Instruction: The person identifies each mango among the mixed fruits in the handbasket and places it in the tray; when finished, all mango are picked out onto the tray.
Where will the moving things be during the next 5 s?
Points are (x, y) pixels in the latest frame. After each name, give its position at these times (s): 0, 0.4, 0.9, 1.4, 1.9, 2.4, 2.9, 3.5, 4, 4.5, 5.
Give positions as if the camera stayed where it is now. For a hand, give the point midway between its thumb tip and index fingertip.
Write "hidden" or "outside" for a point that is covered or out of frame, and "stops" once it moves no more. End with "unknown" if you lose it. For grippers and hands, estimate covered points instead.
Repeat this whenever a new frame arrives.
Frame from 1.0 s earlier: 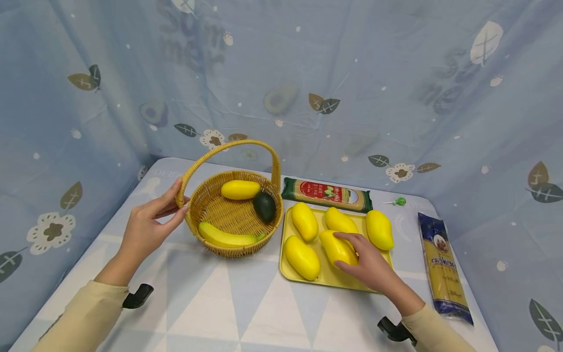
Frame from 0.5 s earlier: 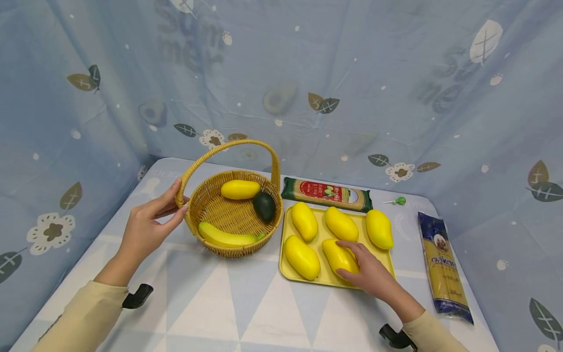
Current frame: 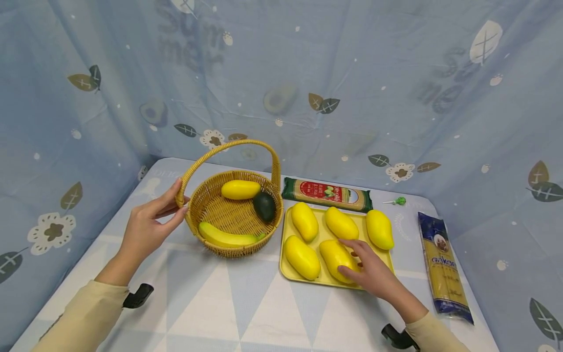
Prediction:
yellow mango: (240, 190) (240, 190) (240, 190) (240, 190) (240, 190) (236, 190) (228, 196) (222, 205) (222, 208) (221, 208) (230, 206)
right hand: (335, 254) (335, 250) (318, 232) (281, 210) (248, 192) (232, 186) (226, 192) (219, 203) (216, 207) (214, 207) (224, 204)

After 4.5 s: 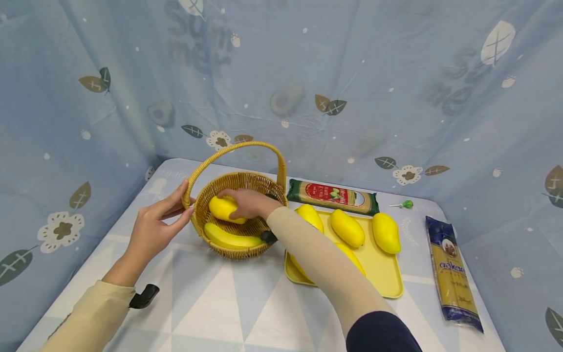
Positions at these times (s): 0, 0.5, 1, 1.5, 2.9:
yellow mango: (226, 209) (235, 207) (260, 207) (300, 218) (383, 268)
right hand: (220, 207) (229, 205) (256, 204) (297, 215) (378, 265)

